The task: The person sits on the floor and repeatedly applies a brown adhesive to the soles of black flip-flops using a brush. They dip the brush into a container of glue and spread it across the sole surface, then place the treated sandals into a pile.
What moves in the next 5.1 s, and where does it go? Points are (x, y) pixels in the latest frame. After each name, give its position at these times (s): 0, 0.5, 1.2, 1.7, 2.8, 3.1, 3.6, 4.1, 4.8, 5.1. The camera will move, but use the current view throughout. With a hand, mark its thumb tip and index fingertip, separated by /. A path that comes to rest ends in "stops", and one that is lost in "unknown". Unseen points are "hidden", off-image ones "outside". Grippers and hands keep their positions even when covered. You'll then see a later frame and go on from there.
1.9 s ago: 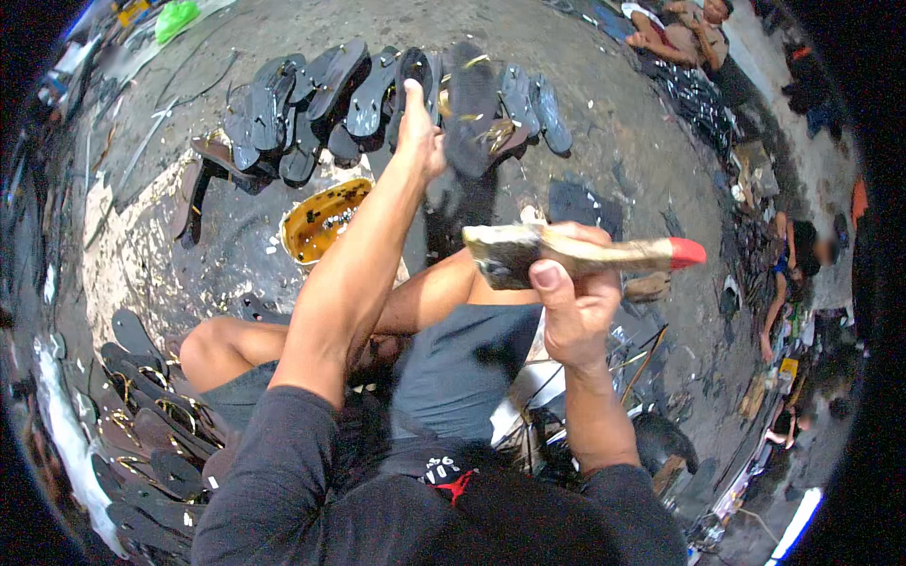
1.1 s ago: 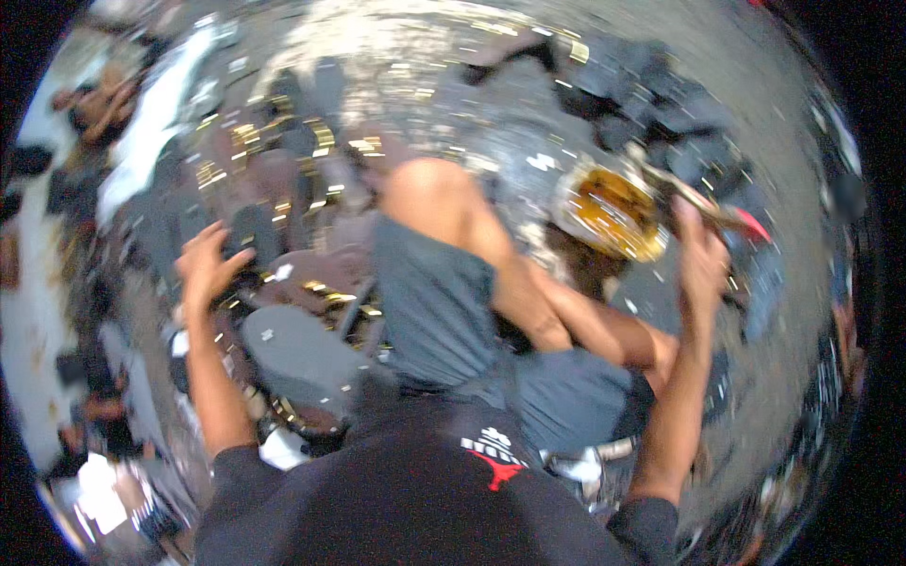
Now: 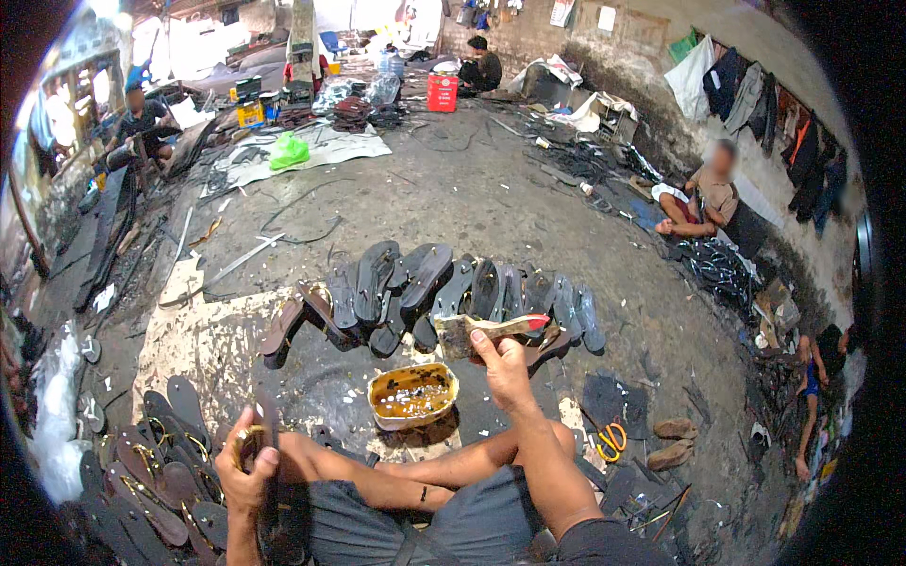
red-tipped glue brush: (488, 331) (375, 408) (397, 442) (359, 403) (592, 404) (454, 375) (407, 389) (421, 353) (466, 344) (474, 337)
black-soled flip-flop with gold straps: (265, 460) (339, 455) (301, 425) (338, 451) (566, 308) stops
left hand: (274, 453)/(249, 416) (282, 423)/(319, 406) (276, 418)/(328, 402) (302, 400)/(340, 386) (392, 344)/(395, 324) (253, 538)/(225, 507) (260, 530)/(215, 508) (242, 522)/(197, 499) (329, 503)/(283, 441) (332, 486)/(281, 433)
right hand: (476, 334)/(468, 329) (345, 429)/(342, 406) (369, 461)/(366, 445) (347, 408)/(341, 397) (576, 404)/(577, 394) (436, 382)/(429, 377) (407, 405)/(409, 396) (418, 371)/(418, 359) (453, 353)/(450, 342) (462, 344)/(456, 333)

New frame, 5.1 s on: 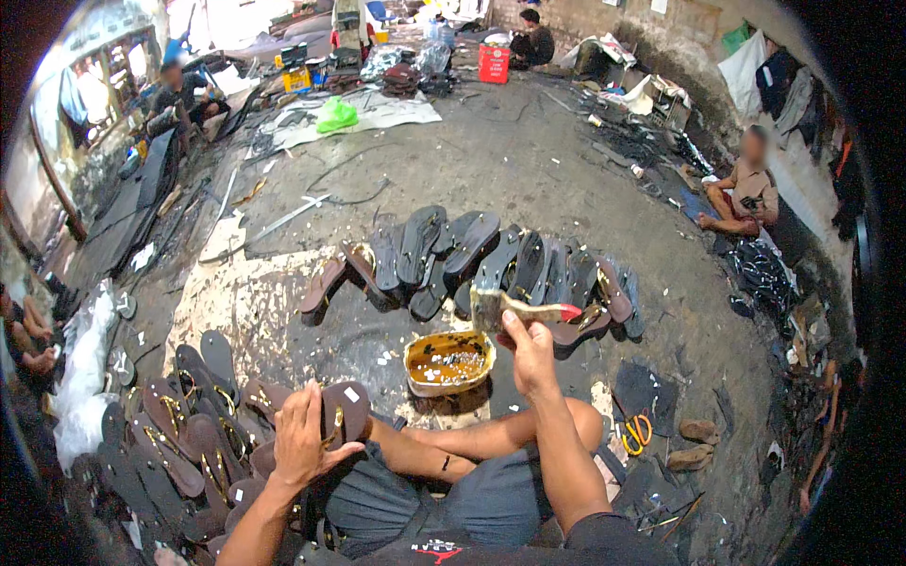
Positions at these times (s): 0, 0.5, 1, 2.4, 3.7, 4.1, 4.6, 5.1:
red-tipped glue brush: (521, 310) (392, 352) (439, 327) (446, 311) (423, 365) (626, 392) (528, 345) (444, 349)
black-soled flip-flop with gold straps: (328, 427) (350, 419) (367, 448) (306, 374) (367, 350) (548, 281) (558, 277) (568, 272)
left hand: (359, 446)/(316, 388) (292, 397)/(334, 372) (300, 433)/(354, 411) (261, 368)/(309, 349) (326, 329)/(370, 329) (505, 268)/(512, 288) (182, 380)/(206, 413) (190, 469)/(181, 458)
right hand: (508, 315)/(503, 304) (366, 376)/(369, 352) (421, 351)/(420, 331) (436, 308)/(430, 304) (399, 406)/(398, 385) (606, 397)/(613, 377) (523, 348)/(519, 340) (446, 358)/(447, 347)

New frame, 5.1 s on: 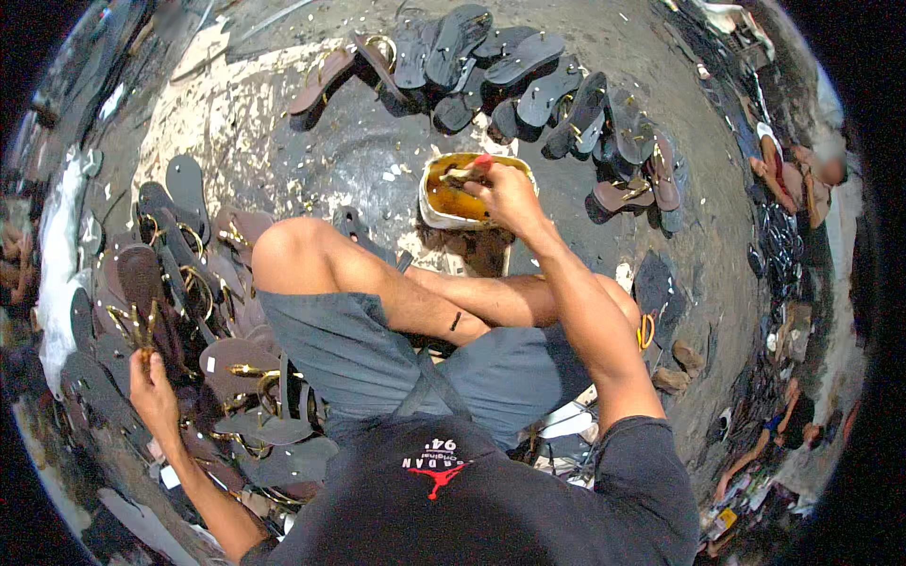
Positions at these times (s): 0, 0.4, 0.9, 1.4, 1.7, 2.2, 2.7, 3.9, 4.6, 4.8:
red-tipped glue brush: (469, 173) (550, 185) (610, 152) (400, 278) (551, 161) (445, 226) (396, 299) (568, 205) (469, 175) (560, 168)
black-soled flip-flop with gold straps: (142, 304) (189, 310) (247, 258) (335, 296) (373, 339) (334, 219) (349, 191) (559, 80) stops
left hand: (152, 354)/(141, 341) (131, 295)/(108, 260) (270, 263)/(237, 200) (265, 251)/(338, 238) (306, 338)/(386, 304) (282, 222)/(356, 187) (324, 187)/(388, 187) (91, 246)/(120, 255) (211, 315)/(208, 264) (232, 318)/(220, 263)
right hand: (469, 186)/(472, 171) (559, 199)/(558, 184) (603, 147)/(598, 127) (361, 305)/(357, 278) (511, 172)/(508, 147) (403, 259)/(401, 232) (398, 313)/(383, 294) (548, 209)/(544, 191) (470, 188)/(475, 174) (541, 191)/(544, 173)

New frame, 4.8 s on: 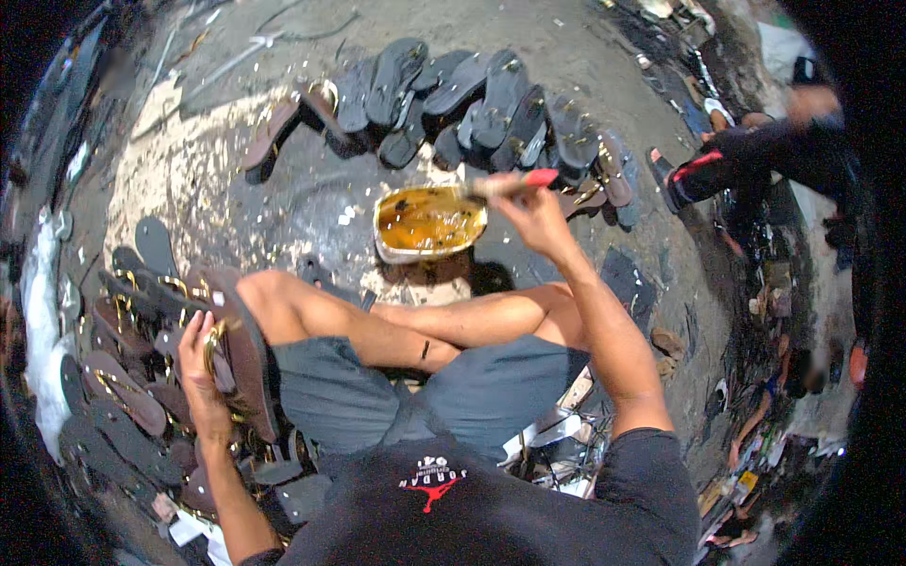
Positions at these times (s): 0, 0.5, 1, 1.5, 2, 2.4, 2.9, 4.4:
red-tipped glue brush: (507, 184) (547, 177) (516, 203) (435, 226) (430, 270) (401, 248) (425, 260) (422, 203)
black-soled flip-flop with gold straps: (238, 354) (259, 336) (300, 293) (327, 322) (284, 245) (322, 224) (324, 212) (576, 134)
left hand: (218, 368)/(200, 318) (286, 361)/(215, 306) (248, 273)/(303, 258) (249, 305)/(324, 259) (232, 266)/(301, 240) (284, 230)/(342, 215) (274, 208)/(343, 196) (149, 314)/(135, 283)
right hand: (492, 209)/(492, 191) (528, 188)/(521, 172) (482, 215)/(475, 184) (383, 281)/(385, 241) (405, 286)/(400, 260) (368, 308)/(356, 261) (382, 301)/(384, 269) (419, 217)/(423, 205)

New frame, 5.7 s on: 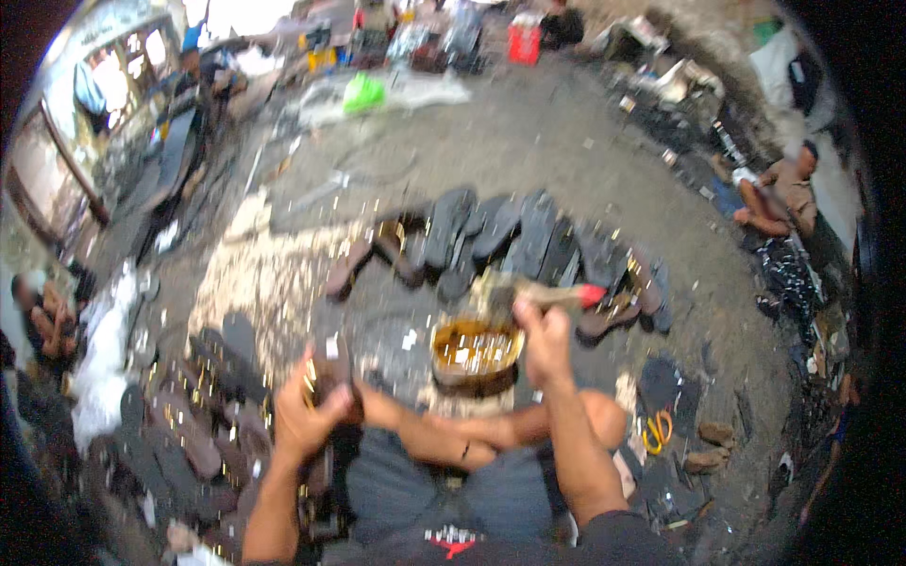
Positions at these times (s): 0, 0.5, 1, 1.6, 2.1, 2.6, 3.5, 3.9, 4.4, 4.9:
red-tipped glue brush: (538, 294) (428, 313) (547, 312) (424, 406) (453, 388) (624, 322) (531, 283) (517, 295) (515, 297) (460, 322)
black-soled flip-flop with gold straps: (330, 396) (388, 409) (406, 459) (362, 337) (361, 329) (482, 223) stops
black-soled flip-flop with gold straps: hidden hidden hidden hidden hidden hidden (280, 492) (185, 405) (299, 425) (366, 394)
left hand: (350, 398)/(322, 360) (339, 375)/(373, 363) (351, 472)/(404, 448) (327, 332)/(385, 318) (328, 315)/(382, 307) (385, 245)/(397, 257) (277, 505)/(274, 490) (216, 427)/(216, 419) (343, 444)/(304, 387) (310, 371)/(349, 349)
right hand: (520, 301)/(521, 290) (395, 342)/(396, 321) (521, 316)/(522, 304) (393, 415)/(394, 394) (410, 416)/(410, 390) (592, 325)/(601, 306) (515, 289)/(509, 287) (501, 310)/(500, 305) (506, 321)/(505, 308) (453, 343)/(448, 340)

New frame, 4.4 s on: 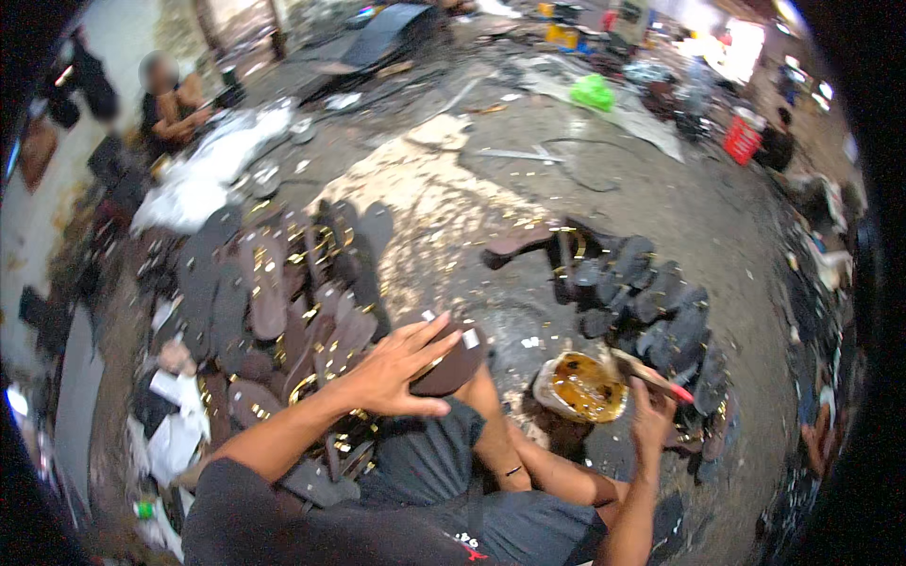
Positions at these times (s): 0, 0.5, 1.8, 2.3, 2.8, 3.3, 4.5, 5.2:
red-tipped glue brush: (648, 376) (627, 375) (601, 416) (548, 432) (707, 444) (694, 454) (691, 416) (633, 377)
black-soled flip-flop with gold straps: (432, 365) (542, 391) (558, 376) (572, 366) (586, 398) (693, 308) stops
black-soled flip-flop with gold straps: hidden hidden hidden hidden hidden hidden (428, 354) (529, 426)
left hand: (446, 403)/(452, 331) (494, 332)/(531, 333) (507, 334)/(553, 347) (534, 325)/(572, 351) (574, 360)/(596, 380) (490, 228)/(495, 223) (418, 343)/(416, 319) (499, 393)/(537, 388)
right hand: (629, 390)/(634, 379) (612, 389)/(608, 383) (568, 413)/(579, 399) (534, 436)/(541, 415) (698, 431)/(699, 423) (689, 447)/(684, 448) (676, 423)/(676, 416) (612, 374)/(619, 361)

